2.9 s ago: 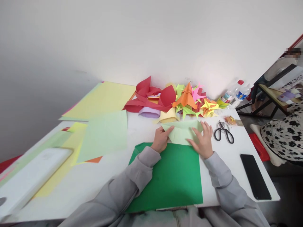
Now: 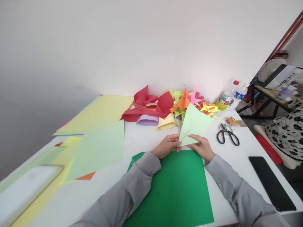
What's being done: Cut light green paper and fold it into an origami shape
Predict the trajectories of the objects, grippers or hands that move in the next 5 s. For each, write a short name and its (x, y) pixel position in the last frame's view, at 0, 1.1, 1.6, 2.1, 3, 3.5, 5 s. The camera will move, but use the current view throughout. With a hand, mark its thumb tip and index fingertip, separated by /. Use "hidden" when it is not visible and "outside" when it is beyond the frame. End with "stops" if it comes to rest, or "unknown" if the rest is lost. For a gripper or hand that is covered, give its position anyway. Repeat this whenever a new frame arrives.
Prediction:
folded light green paper: (193, 125) (196, 129) (194, 123) (190, 120) (187, 120) (188, 121) (193, 120)
left hand: (184, 142)/(187, 139) (182, 142)/(186, 140) (184, 139)/(185, 140) (186, 142)/(187, 144) (187, 143)/(188, 148) (188, 146)/(187, 150) (189, 146)/(184, 151)
right hand: (188, 144)/(187, 138) (188, 145)/(188, 144) (190, 138)/(210, 123) (185, 138)/(190, 142) (181, 137)/(185, 135) (182, 138)/(185, 136) (187, 134)/(189, 131)

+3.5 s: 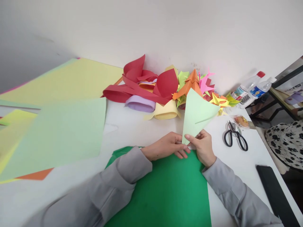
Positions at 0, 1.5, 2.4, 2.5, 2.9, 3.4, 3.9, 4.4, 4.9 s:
folded light green paper: (196, 115) (203, 114) (201, 114) (200, 114) (201, 114) (203, 113) (203, 114) (204, 113) (199, 113)
right hand: (186, 136)/(189, 132) (192, 132)/(195, 128) (191, 132)/(194, 129) (191, 132)/(193, 128) (191, 132)/(194, 129) (192, 132)/(195, 128) (193, 131)/(196, 128) (193, 131)/(196, 127) (188, 135)/(192, 132)

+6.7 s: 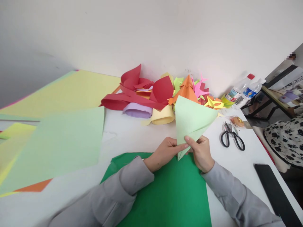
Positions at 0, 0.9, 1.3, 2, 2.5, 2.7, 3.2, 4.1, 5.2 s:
folded light green paper: (192, 122) (190, 123) (191, 123) (189, 124) (189, 125) (189, 125) (187, 124) (185, 122) (188, 124)
left hand: (190, 145)/(186, 156) (191, 146)/(188, 155) (190, 146)/(187, 157) (190, 146)/(187, 154) (189, 147)/(186, 156) (189, 147)/(187, 157) (189, 144)/(186, 151) (188, 142)/(186, 149) (189, 146)/(186, 156)
right hand: (185, 138)/(186, 140) (185, 139)/(185, 143) (189, 134)/(187, 142) (197, 127)/(198, 133) (206, 122)/(205, 131) (209, 121)/(206, 129) (195, 128)/(197, 136) (187, 136)/(192, 143) (203, 124)/(202, 134)

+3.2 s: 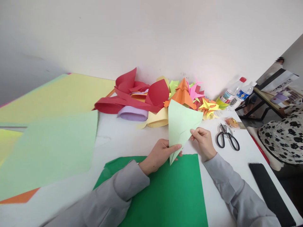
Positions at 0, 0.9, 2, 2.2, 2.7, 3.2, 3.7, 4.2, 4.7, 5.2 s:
folded light green paper: (182, 126) (180, 124) (184, 126) (185, 127) (180, 124) (178, 123) (177, 122) (170, 119) stops
left hand: (184, 145)/(182, 153) (183, 144)/(182, 151) (184, 148)/(182, 158) (185, 149)/(182, 160) (183, 144)/(182, 152) (182, 143)/(180, 152) (182, 142)/(179, 155) (178, 141)/(177, 149) (178, 141)/(177, 150) (179, 140)/(182, 144)
right hand: (191, 130)/(193, 138) (182, 138)/(188, 145) (198, 126)/(198, 136) (202, 124)/(201, 134) (184, 137)/(188, 145) (180, 140)/(185, 147) (179, 142)/(185, 147) (177, 144)/(180, 147) (174, 147)/(180, 152) (172, 150)/(176, 158)

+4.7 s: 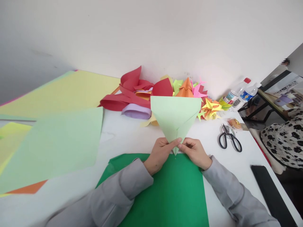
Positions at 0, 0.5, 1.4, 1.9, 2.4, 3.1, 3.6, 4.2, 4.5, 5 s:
folded light green paper: (176, 118) (175, 118) (168, 117) (168, 117) (167, 121) (173, 124) (175, 127) (175, 128) (177, 130) (177, 131)
left hand: (181, 140)/(179, 149) (182, 139)/(185, 143) (179, 134)/(182, 134) (180, 135)/(183, 138) (178, 134)/(182, 132) (182, 139)/(185, 135) (182, 139)/(184, 133) (182, 139)/(184, 135) (184, 141)/(185, 138) (183, 141)/(184, 138)
right hand: (178, 145)/(182, 151) (175, 148)/(178, 157) (172, 153)/(179, 158) (174, 149)/(179, 158) (175, 149)/(182, 159) (177, 147)/(185, 158) (177, 148)/(183, 160) (179, 145)/(183, 160) (179, 146)/(183, 161) (180, 144)/(182, 160)

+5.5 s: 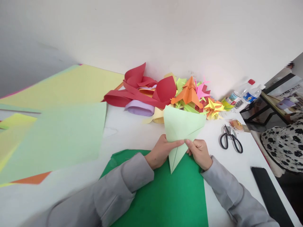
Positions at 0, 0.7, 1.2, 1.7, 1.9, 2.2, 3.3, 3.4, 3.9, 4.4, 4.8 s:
folded light green paper: (180, 131) (182, 134) (182, 135) (183, 136) (184, 136) (185, 130) (187, 128) (187, 128) (190, 127) (192, 124) (195, 122)
left hand: (186, 141)/(186, 140) (187, 144)/(187, 138) (187, 145)/(187, 139) (187, 147)/(187, 140) (188, 146)/(187, 143) (188, 146)/(188, 146) (191, 148)/(189, 141) (191, 148)/(188, 140) (190, 147)/(186, 141) (190, 147)/(186, 139) (189, 147)/(187, 138)
right hand: (186, 140)/(187, 155) (193, 134)/(194, 149) (197, 131)/(197, 145) (201, 129)/(200, 144) (204, 128)/(201, 143) (194, 133)/(195, 147) (190, 136)/(192, 151) (192, 134)/(193, 148) (204, 126)/(203, 141) (187, 140)/(191, 152) (187, 138)/(189, 150)

